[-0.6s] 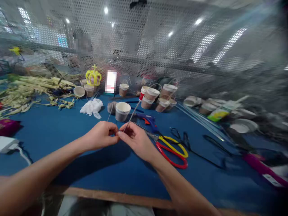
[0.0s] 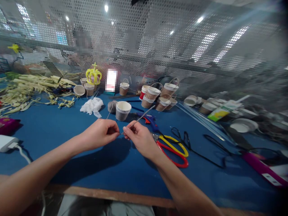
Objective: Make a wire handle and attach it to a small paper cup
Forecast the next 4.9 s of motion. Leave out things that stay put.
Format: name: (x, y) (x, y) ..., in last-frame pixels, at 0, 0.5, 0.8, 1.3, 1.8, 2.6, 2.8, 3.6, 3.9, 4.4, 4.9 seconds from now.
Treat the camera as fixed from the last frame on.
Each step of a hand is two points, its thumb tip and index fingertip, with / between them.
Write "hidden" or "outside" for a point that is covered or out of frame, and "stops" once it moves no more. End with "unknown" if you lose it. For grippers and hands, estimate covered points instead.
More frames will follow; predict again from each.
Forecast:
twine-wrapped wire: (140, 119) (139, 121) (140, 121) (140, 120) (142, 120) (142, 120) (143, 119) (142, 120) (144, 120) (142, 121) (126, 110)
left hand: (116, 134)/(116, 136) (118, 137)/(118, 135) (119, 132)/(117, 136) (118, 130)/(120, 130) (120, 137)/(121, 132) (116, 134)/(120, 132) (117, 135)/(121, 130) (121, 129)/(120, 131) (117, 130)/(121, 129) (120, 133)/(120, 135) (124, 128)/(120, 129)

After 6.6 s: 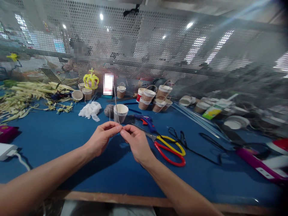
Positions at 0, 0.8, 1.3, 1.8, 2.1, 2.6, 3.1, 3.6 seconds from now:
twine-wrapped wire: (117, 109) (120, 132) (119, 129) (119, 128) (118, 128) (118, 126) (116, 125) (114, 123)
red and yellow scissors: (162, 143) (162, 143) (162, 143) (162, 143) (162, 143) (162, 143) (160, 142) (163, 154)
left hand: (122, 127)/(120, 128) (117, 129)/(118, 132) (119, 130)/(119, 132) (118, 128)/(119, 129) (117, 129)/(118, 129) (116, 129)/(117, 129) (115, 126)/(115, 126) (111, 123)/(112, 123)
right hand: (120, 129)/(120, 132) (122, 135)/(122, 138) (123, 133)/(121, 133) (122, 133)/(123, 137) (121, 134)/(120, 137) (137, 136)/(133, 132) (167, 150)/(160, 141) (163, 156)/(157, 146)

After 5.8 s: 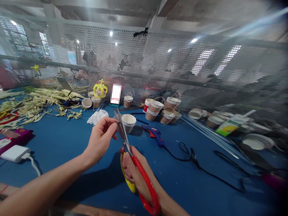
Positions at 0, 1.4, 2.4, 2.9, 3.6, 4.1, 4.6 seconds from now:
twine-wrapped wire: (117, 124) (126, 135) (128, 142) (124, 136) (120, 130) stops
red and yellow scissors: (133, 163) (142, 169) stops
blue hot glue gun: (153, 133) (153, 133) (153, 133) (154, 133) (162, 134) (154, 149) (149, 150)
left hand: (117, 123)/(116, 124) (128, 135)/(126, 137) (128, 141)/(128, 143) (126, 136)/(124, 137) (120, 129)/(119, 129) stops
right hand: (123, 149)/(121, 154) (132, 141)/(132, 139) (128, 141)/(129, 145) (154, 136)/(155, 136) (149, 137)/(146, 139) (138, 152)/(135, 154) (136, 155)/(136, 161)

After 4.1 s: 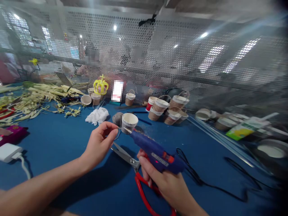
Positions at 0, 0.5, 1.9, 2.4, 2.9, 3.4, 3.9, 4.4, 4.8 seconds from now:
blue hot glue gun: (158, 155) (152, 155) (154, 157) (152, 155) (156, 154) (152, 156) (159, 155) (161, 152) (165, 150)
right hand: (139, 158)/(135, 159) (137, 161)/(136, 167) (138, 165)/(140, 174) (138, 160)/(143, 175) (140, 161)/(143, 177) (137, 162)/(139, 175) (141, 159)/(145, 180) (144, 155)/(150, 177) (147, 152)/(155, 177)

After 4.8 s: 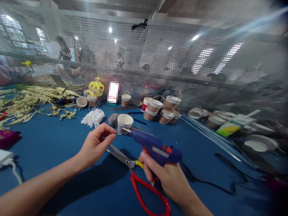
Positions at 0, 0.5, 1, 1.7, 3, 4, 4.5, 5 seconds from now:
twine-wrapped wire: (116, 134) (115, 133) (114, 135) (118, 141) (125, 155) (122, 146) stops
blue hot glue gun: (157, 149) (163, 143) (161, 130) (156, 138) stops
left hand: (116, 135)/(114, 135) (113, 131)/(111, 132) (118, 135)/(114, 135) (120, 141)/(116, 141) (124, 154)/(124, 156) (122, 144)/(122, 147) (121, 145)/(121, 147) (123, 146)/(120, 145)
right hand: (140, 151)/(148, 175) (146, 148)/(144, 152) (154, 130)/(157, 135) (144, 134)/(140, 137) (133, 147)/(126, 141) (130, 150)/(121, 143) (129, 148)/(122, 144) (129, 146)/(122, 144)

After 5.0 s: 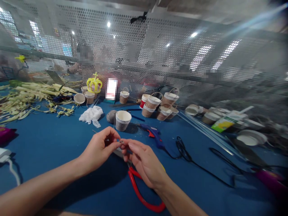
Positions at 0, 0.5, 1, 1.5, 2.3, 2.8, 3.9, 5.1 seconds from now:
twine-wrapped wire: (121, 142) (122, 144) (119, 140) (118, 142) (117, 137) (115, 136) (122, 143) (119, 139)
left hand: (121, 141)/(118, 141) (121, 142)/(118, 148) (118, 139)/(117, 144) (118, 141)/(114, 142) (116, 137)/(115, 139) (113, 135)/(114, 138) (121, 146)/(122, 147) (118, 139)/(116, 144)
right hand: (127, 142)/(120, 140) (128, 141)/(120, 139) (129, 141)/(121, 136) (127, 142)/(118, 137) (127, 142)/(118, 133) (125, 144)/(117, 134) (123, 141)/(124, 145) (124, 143)/(120, 134)

